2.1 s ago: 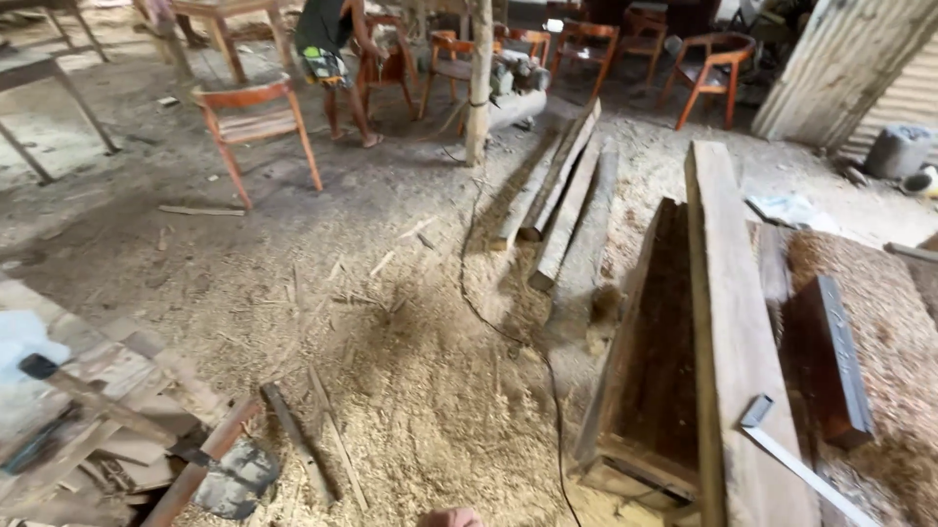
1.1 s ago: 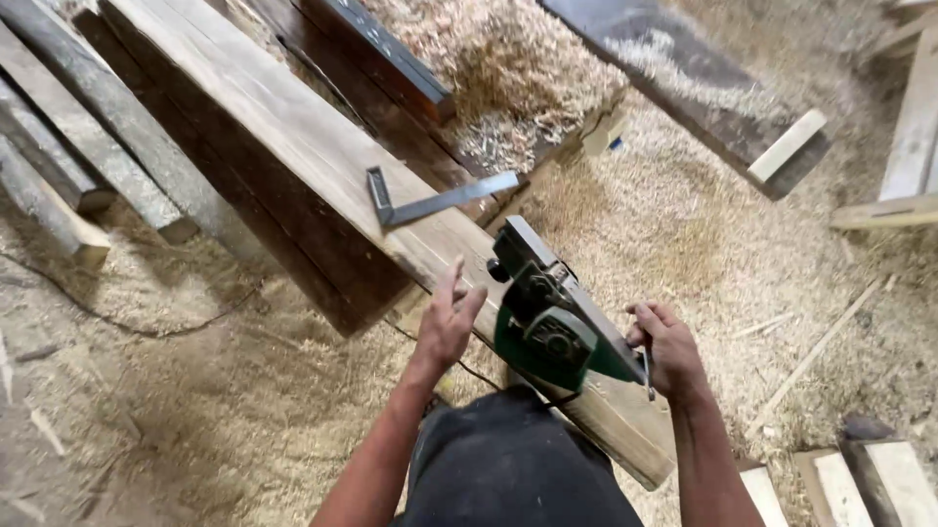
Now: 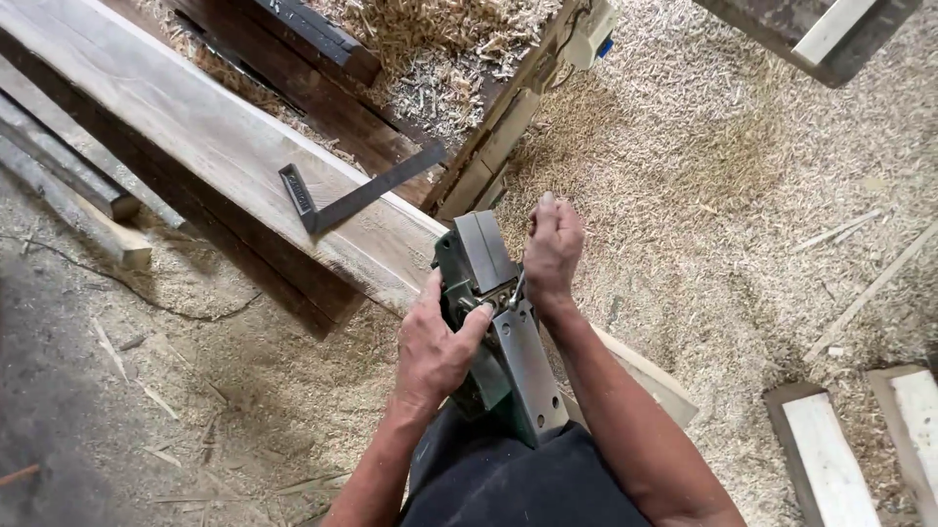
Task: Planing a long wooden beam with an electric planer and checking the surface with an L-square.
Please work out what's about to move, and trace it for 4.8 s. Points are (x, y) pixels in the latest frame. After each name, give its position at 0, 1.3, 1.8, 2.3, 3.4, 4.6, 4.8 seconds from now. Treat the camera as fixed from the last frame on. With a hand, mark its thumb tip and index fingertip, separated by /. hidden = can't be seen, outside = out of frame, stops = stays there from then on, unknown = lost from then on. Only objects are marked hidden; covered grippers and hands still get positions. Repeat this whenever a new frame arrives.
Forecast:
right hand: (550, 198)/(535, 224) (502, 202)/(502, 235) (540, 203)/(530, 236) (522, 195)/(513, 229) (553, 206)/(536, 238) (490, 208)/(490, 230) (447, 240)/(459, 256)

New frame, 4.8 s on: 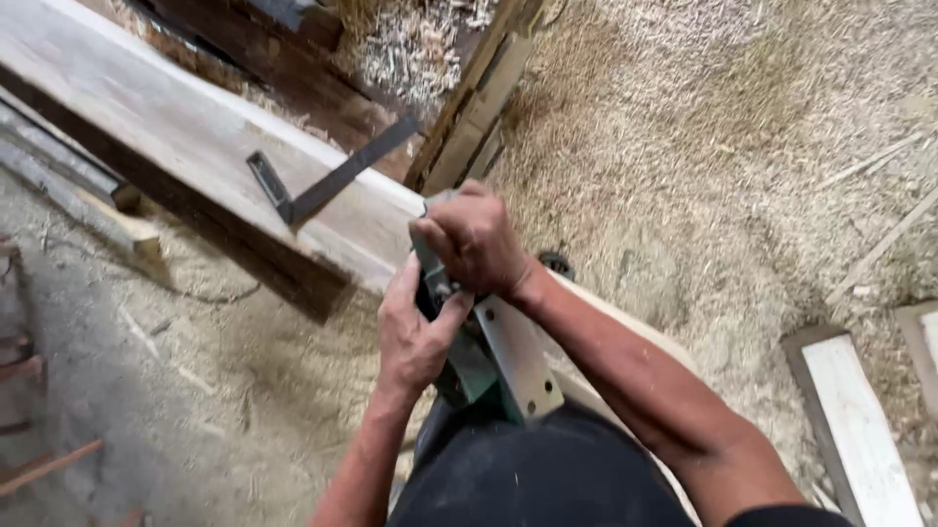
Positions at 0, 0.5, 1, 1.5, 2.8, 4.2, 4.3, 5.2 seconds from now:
green electric planer: (487, 325) (479, 325) (480, 326) (476, 331) (462, 343) (472, 320) (474, 320) (482, 324)
small steel wrench: hidden (535, 280) hidden hidden hidden (525, 307) (524, 307) (502, 309)
left hand: (464, 307)/(443, 266) (455, 306)/(433, 261) (456, 308)/(432, 264) (455, 318)/(424, 268) (457, 319)/(424, 263) (456, 315)/(422, 231) (457, 314)/(419, 233) (465, 315)/(425, 239)
right hand: (417, 236)/(436, 250) (566, 154)/(547, 194) (465, 168)/(471, 202) (479, 165)/(475, 203) (432, 195)/(441, 223) (541, 314)/(540, 307) (540, 313)/(540, 307) (509, 314)/(519, 318)

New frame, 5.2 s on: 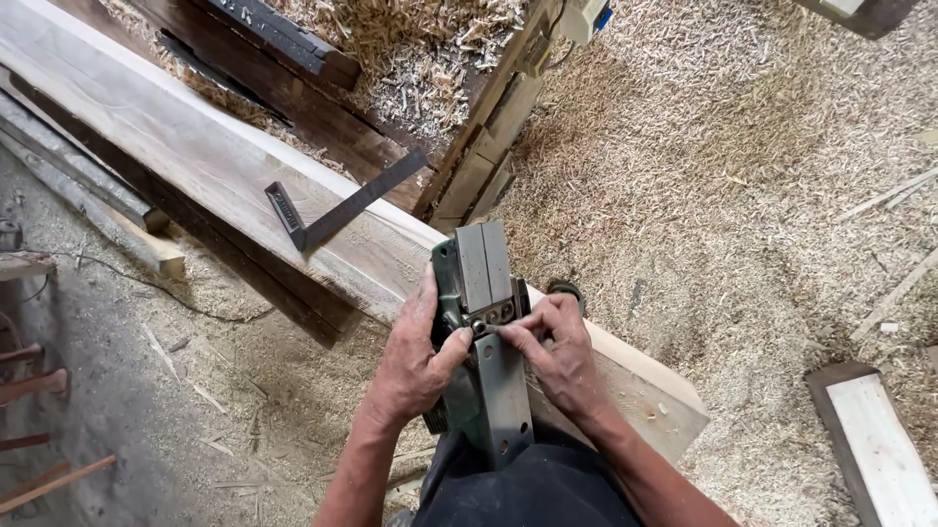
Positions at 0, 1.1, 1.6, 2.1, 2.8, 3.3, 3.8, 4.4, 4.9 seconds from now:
green electric planer: (481, 343) (467, 343) (470, 341) (464, 343) (460, 354) (464, 354) (464, 352) (457, 337) (457, 355)
small steel wrench: (501, 328) (514, 314) (490, 280) (577, 277) (504, 313) hidden hidden (537, 292) hidden
right hand: (508, 332)/(518, 336) (501, 328)/(525, 301) (476, 304)/(491, 253) (591, 225)/(578, 233) (497, 219)/(505, 249) (460, 245)/(475, 264) (449, 259)/(468, 268) (571, 209)/(562, 241) (432, 272)/(453, 278)

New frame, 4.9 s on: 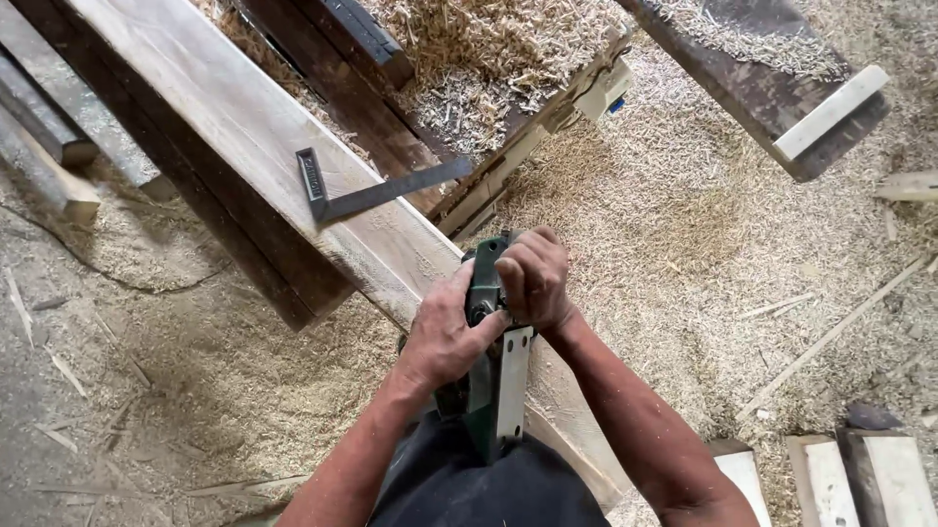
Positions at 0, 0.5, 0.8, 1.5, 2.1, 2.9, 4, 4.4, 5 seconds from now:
green electric planer: (494, 344) (496, 336) (499, 336) (498, 329) (498, 329) (497, 328) (507, 364) stops
small steel wrench: hidden hidden hidden hidden hidden hidden (483, 332) (246, 234) (261, 253)
left hand: (507, 317)/(485, 263) (505, 317)/(482, 251) (504, 319)/(468, 252) (490, 298)/(434, 240) (477, 284)/(450, 245) (483, 292)/(435, 246) (470, 360)/(447, 282) (270, 246)/(281, 236) (332, 200)/(321, 177)
right hand: (503, 257)/(510, 270) (552, 212)/(530, 235) (551, 214)/(544, 238) (550, 303)/(542, 293) (533, 305)/(509, 289) (526, 318)/(521, 293) (568, 313)/(541, 272) (637, 391)/(641, 367) (694, 466)/(697, 457)

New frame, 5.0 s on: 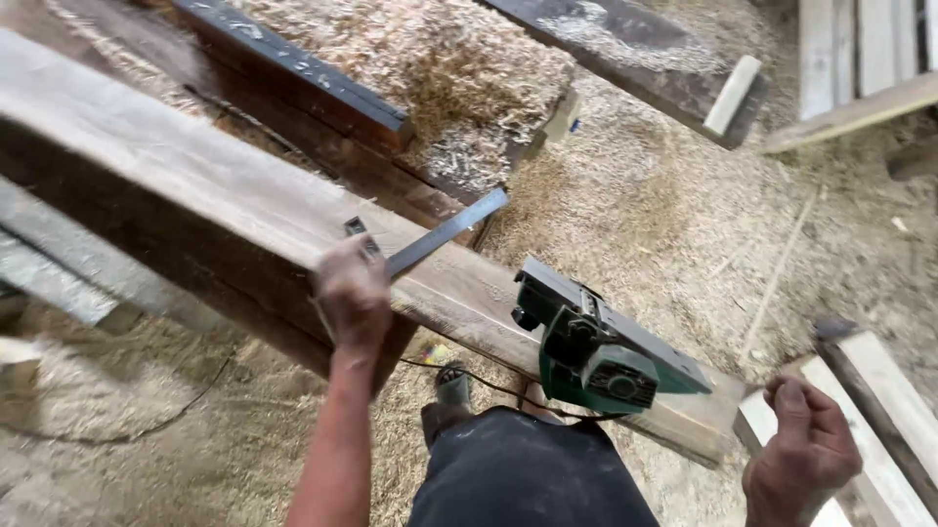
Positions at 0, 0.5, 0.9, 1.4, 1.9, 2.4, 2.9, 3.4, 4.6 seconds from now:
green electric planer: (598, 348) (598, 348) (598, 348) (585, 361) (577, 361) (573, 356) (575, 358) (579, 362) (582, 366)
metal L-square: (425, 244) (437, 154) (781, 287) (758, 388) (704, 382) (691, 367) (682, 363) (681, 368) (677, 374)
left hand: (376, 263)/(360, 244) (442, 186)/(436, 171) (761, 335)/(759, 272) (551, 358)/(556, 319) (545, 353)/(550, 321) (545, 349)/(552, 317) (546, 350)/(552, 318) stops
right hand: (786, 390)/(784, 382) (780, 302)/(760, 285) (869, 260)/(808, 264) (699, 303)/(692, 302) (619, 324)/(624, 314) (608, 316)/(612, 314) (601, 313)/(604, 307) (601, 315)/(602, 308) (601, 322)/(602, 321)

